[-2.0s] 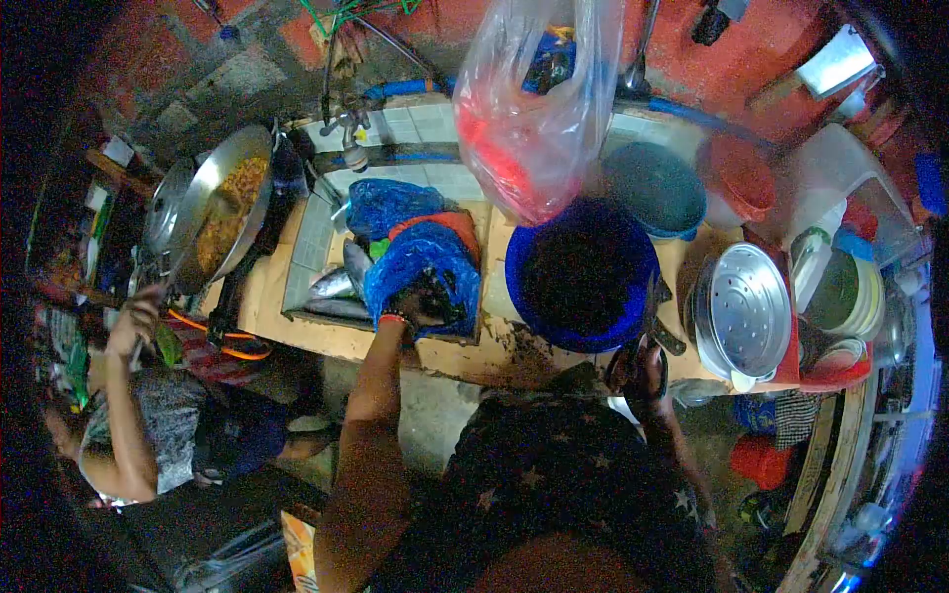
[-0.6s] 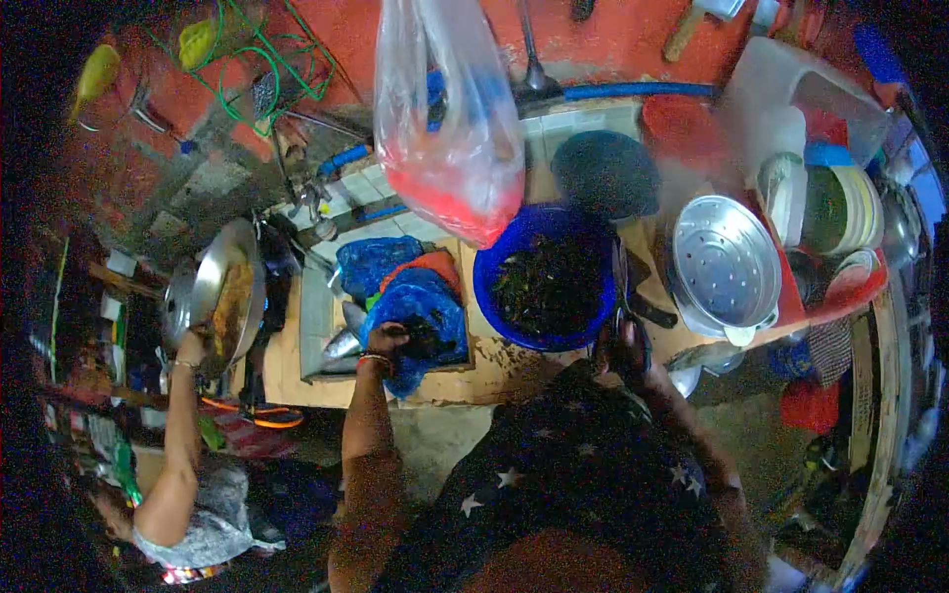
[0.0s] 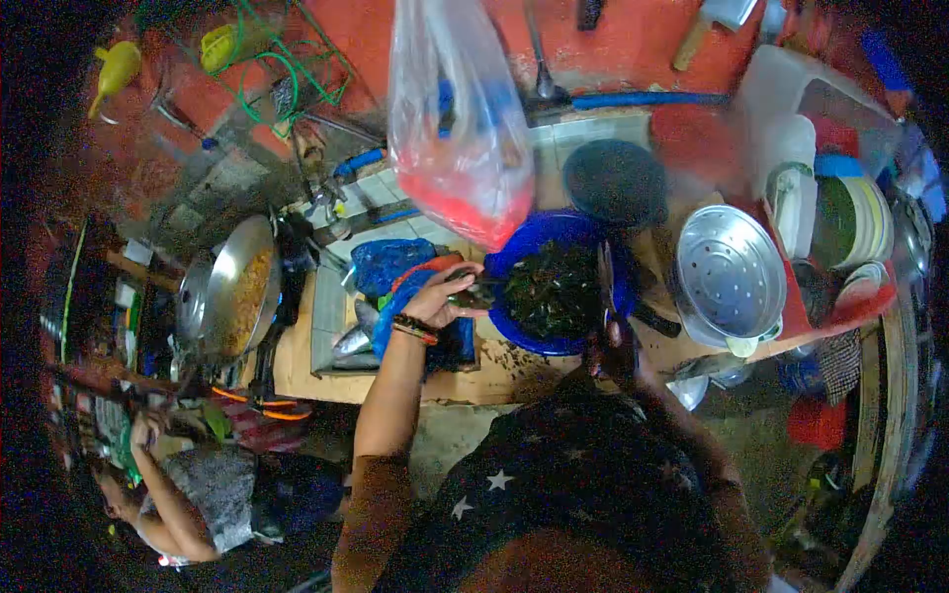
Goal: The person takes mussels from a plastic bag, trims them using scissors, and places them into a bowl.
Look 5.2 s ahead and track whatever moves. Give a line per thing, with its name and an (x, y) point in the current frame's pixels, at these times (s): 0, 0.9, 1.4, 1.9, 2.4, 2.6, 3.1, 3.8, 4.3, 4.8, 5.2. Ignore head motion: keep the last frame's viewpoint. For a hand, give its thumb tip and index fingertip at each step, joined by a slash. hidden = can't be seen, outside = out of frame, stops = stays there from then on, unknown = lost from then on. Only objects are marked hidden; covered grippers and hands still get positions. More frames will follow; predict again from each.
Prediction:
blue-handled scissors: (609, 307) (630, 317) (547, 330) (461, 350) (421, 356) (399, 363) (423, 356) (428, 351) (437, 354) (422, 359) (421, 372)
small bunch of mussels: hidden hidden (485, 298) (435, 341) (401, 344) (411, 341) (418, 344) (414, 344) (424, 340) (415, 339) (417, 336)
left hand: (469, 277)/(476, 268) (523, 256)/(525, 248) (477, 286)/(484, 289) (423, 331)/(432, 331) (368, 344)/(390, 322) (385, 331)/(405, 323) (385, 341)/(414, 326) (408, 334)/(414, 322) (410, 331)/(420, 324) (387, 338)/(413, 333) (390, 333)/(414, 330)
right hand: (619, 318)/(595, 339) (632, 335)/(613, 355) (550, 357)/(550, 361) (464, 374)/(474, 364) (436, 381)/(447, 366) (415, 384)/(420, 369) (445, 383)/(449, 365) (453, 373)/(457, 361) (459, 374)/(465, 357) (449, 381)/(457, 365) (441, 383)/(449, 366)

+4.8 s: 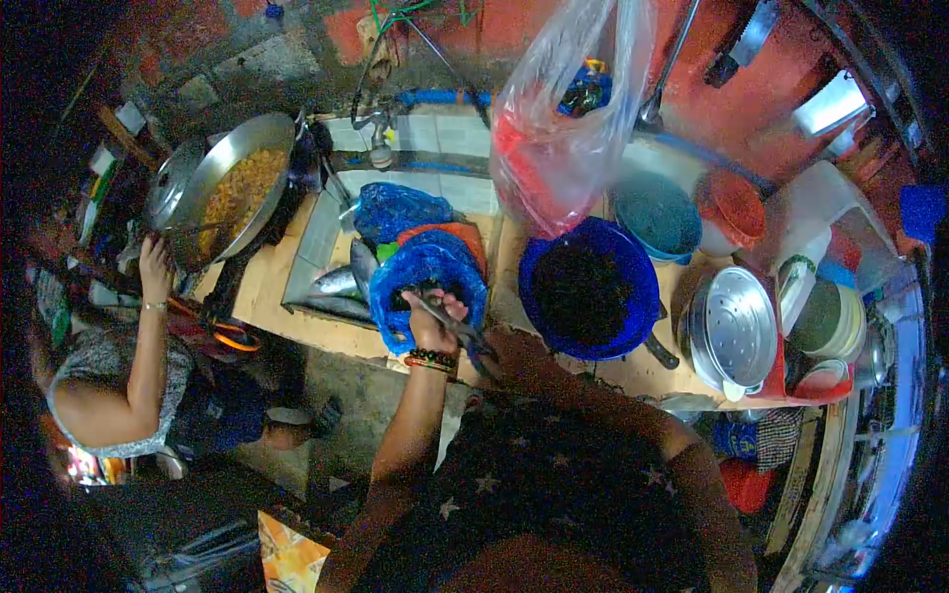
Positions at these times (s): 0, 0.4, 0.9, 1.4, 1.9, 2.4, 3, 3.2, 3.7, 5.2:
blue-handled scissors: (455, 326) (452, 339) (461, 317) (437, 313) (499, 295) (504, 327) (485, 345) (485, 353) (488, 360) (439, 348)
left hand: (405, 291)/(438, 294) (409, 286)/(441, 291) (402, 288)/(444, 288) (388, 282)/(434, 279) (445, 273)/(446, 257) (525, 226)/(523, 207) (445, 280)/(439, 279) (472, 254)/(464, 262) (454, 275)/(451, 272) (398, 301)/(434, 300)
right hand: (482, 357)/(492, 343) (474, 357)/(484, 342) (478, 342)/(490, 331) (451, 333)/(461, 317) (503, 318)/(514, 314) (512, 345)/(530, 343) (490, 350)/(489, 369) (488, 367)/(487, 376) (496, 384)/(500, 390) (459, 364)/(463, 337)

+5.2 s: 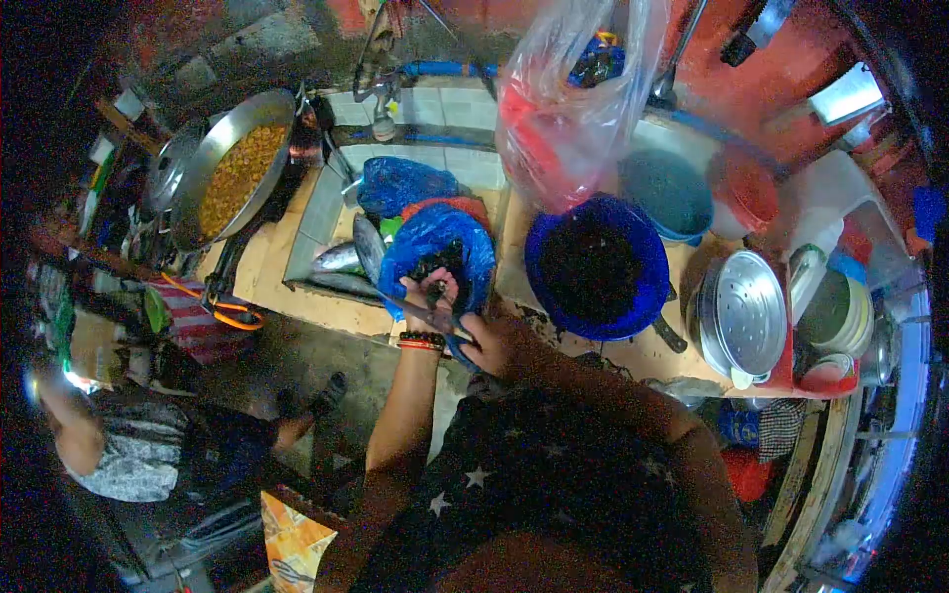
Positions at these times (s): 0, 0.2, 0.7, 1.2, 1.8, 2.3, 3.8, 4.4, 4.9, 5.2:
blue-handled scissors: (440, 325) (460, 310) (450, 311) (498, 323) (505, 324) (507, 323) (595, 309) (595, 306) (585, 304) (611, 294)
left hand: (400, 276)/(437, 275) (405, 273)/(445, 272) (402, 265)/(445, 260) (431, 251)/(423, 242) (441, 254)/(444, 252) (433, 254)/(433, 257) (580, 247)/(579, 246) (586, 242)/(581, 239) (572, 261)/(578, 258) (461, 222)/(452, 218)
right hand: (461, 342)/(466, 314) (477, 334)/(488, 317) (460, 328)/(472, 315) (507, 342)/(507, 327) (517, 349)/(511, 333) (512, 343)/(508, 329) (611, 320)/(583, 345) (615, 320)/(580, 345) (597, 322)/(583, 344) (627, 311)/(602, 331)

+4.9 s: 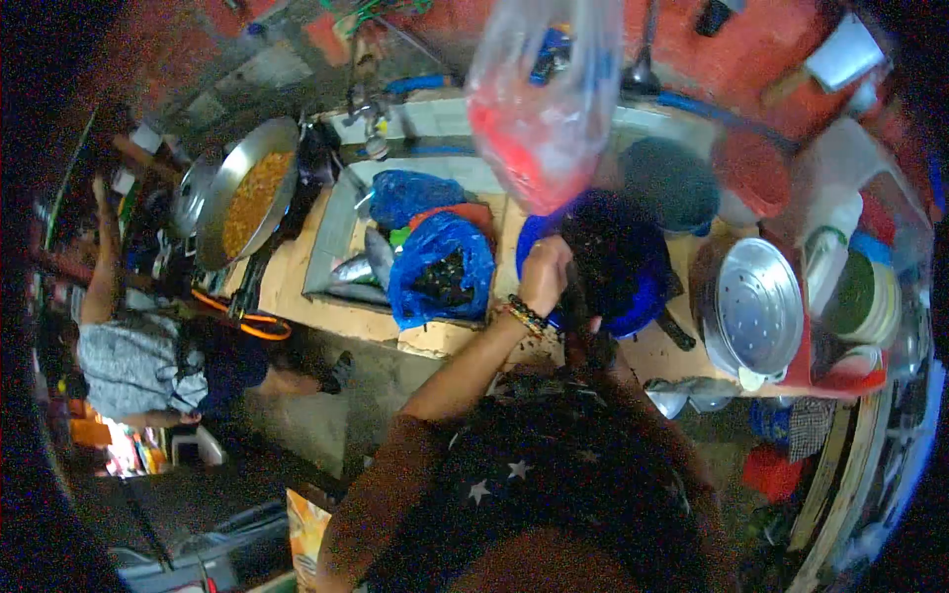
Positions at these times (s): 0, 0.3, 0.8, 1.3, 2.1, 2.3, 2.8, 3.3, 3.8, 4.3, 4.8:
blue-handled scissors: (575, 304) (600, 293) (581, 290) (589, 286) (585, 286) (585, 292) (589, 291) (607, 294) (669, 313) (688, 319) (697, 312)
handful of dark mussels: hidden hidden hidden hidden hidden hidden (416, 272) (524, 252) hidden hidden hidden
left hand: (556, 262)/(560, 259) (451, 230)/(443, 227) (430, 244)/(423, 238) (395, 242)/(385, 232) (472, 273)/(450, 253) (467, 276)/(453, 256) (416, 255)/(419, 256) (529, 227)/(540, 227) (581, 247)/(587, 236) (611, 289)/(622, 287) (617, 253)/(617, 237)
right hand: (589, 322)/(575, 345) (618, 310)/(591, 332) (604, 299)/(575, 319) (608, 299)/(586, 316) (595, 305)/(576, 317) (598, 309)/(578, 321) (602, 309)/(575, 339) (618, 310)/(583, 327) (677, 322)/(638, 334) (687, 329)/(661, 340) (690, 321)/(672, 328)

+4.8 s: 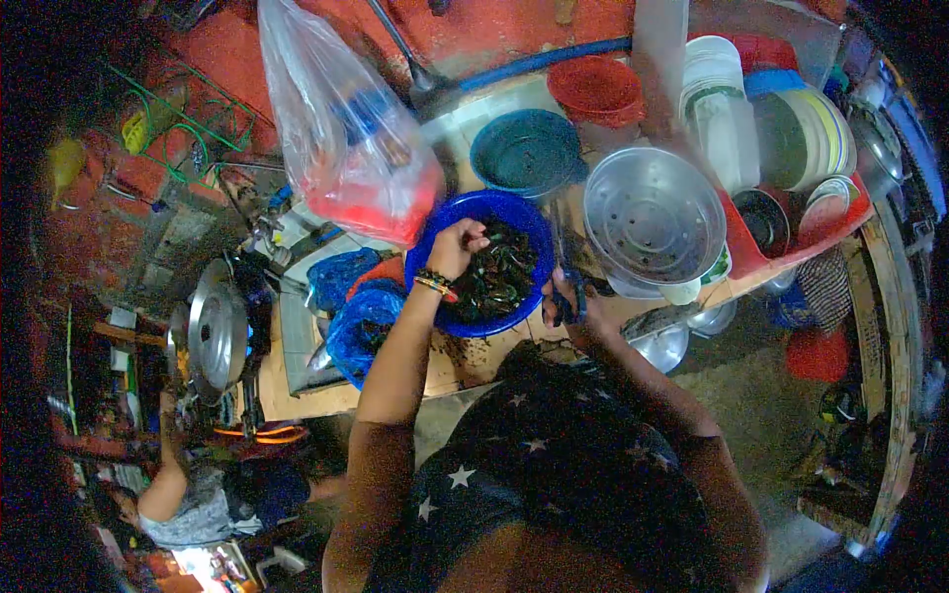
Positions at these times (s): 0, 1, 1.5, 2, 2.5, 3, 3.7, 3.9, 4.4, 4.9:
blue-handled scissors: (564, 259) (547, 254) (545, 258) (554, 263) (557, 269) (536, 282) (474, 295) (497, 298) (491, 299) (488, 299)
handful of dark mussels: hidden hidden hidden hidden hidden hidden hidden hidden (404, 343) (355, 342)
left hand: (487, 244)/(480, 231) (448, 260)/(453, 248) (481, 250)/(479, 235) (467, 241)/(469, 228) (468, 256)/(469, 253) (321, 287)/(317, 293) (397, 336)/(383, 322) (410, 344)/(390, 317) (409, 353)/(404, 331) (352, 333)/(352, 324)
right hand: (556, 273)/(548, 288) (540, 270)/(537, 289) (541, 269)/(535, 288) (547, 275)/(541, 296) (550, 281)/(541, 301) (533, 298)/(531, 313) (475, 316)/(480, 336) (497, 316)/(503, 336) (488, 315)/(498, 338) (487, 317)/(489, 338)

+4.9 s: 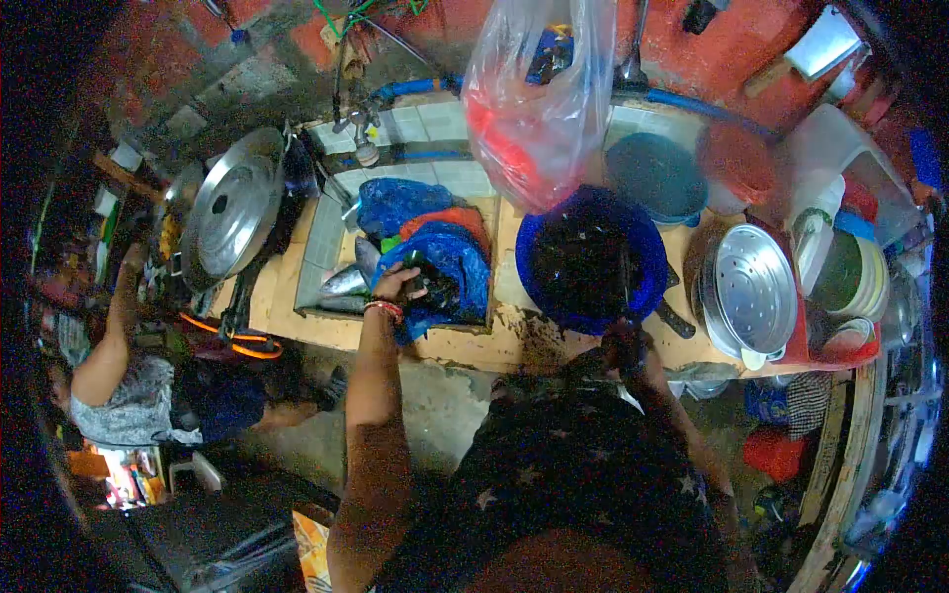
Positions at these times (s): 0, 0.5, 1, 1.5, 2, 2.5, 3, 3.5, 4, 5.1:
blue-handled scissors: (627, 305) (637, 307) (676, 315) (668, 312) (666, 308) (675, 306) (666, 301) (669, 300) (639, 310) (608, 299)
handful of dark mussels: (414, 283) (504, 260) hidden hidden hidden hidden hidden hidden hidden hidden
left hand: (418, 273)/(416, 262) (508, 241)/(512, 231) (479, 279)/(477, 278) (467, 306)/(465, 296) (461, 296)/(461, 284) (469, 304)/(467, 301) (462, 267)/(454, 269) (547, 260)/(540, 239) (545, 241)/(544, 239) (450, 284)/(447, 281)
right hand: (622, 322)/(610, 341) (639, 325)/(625, 330) (670, 333)/(651, 348) (667, 328)/(645, 341) (662, 323)/(643, 337) (678, 323)/(653, 337) (664, 313)/(643, 328) (666, 313)/(646, 328) (636, 319)/(623, 333) (622, 322)/(603, 327)

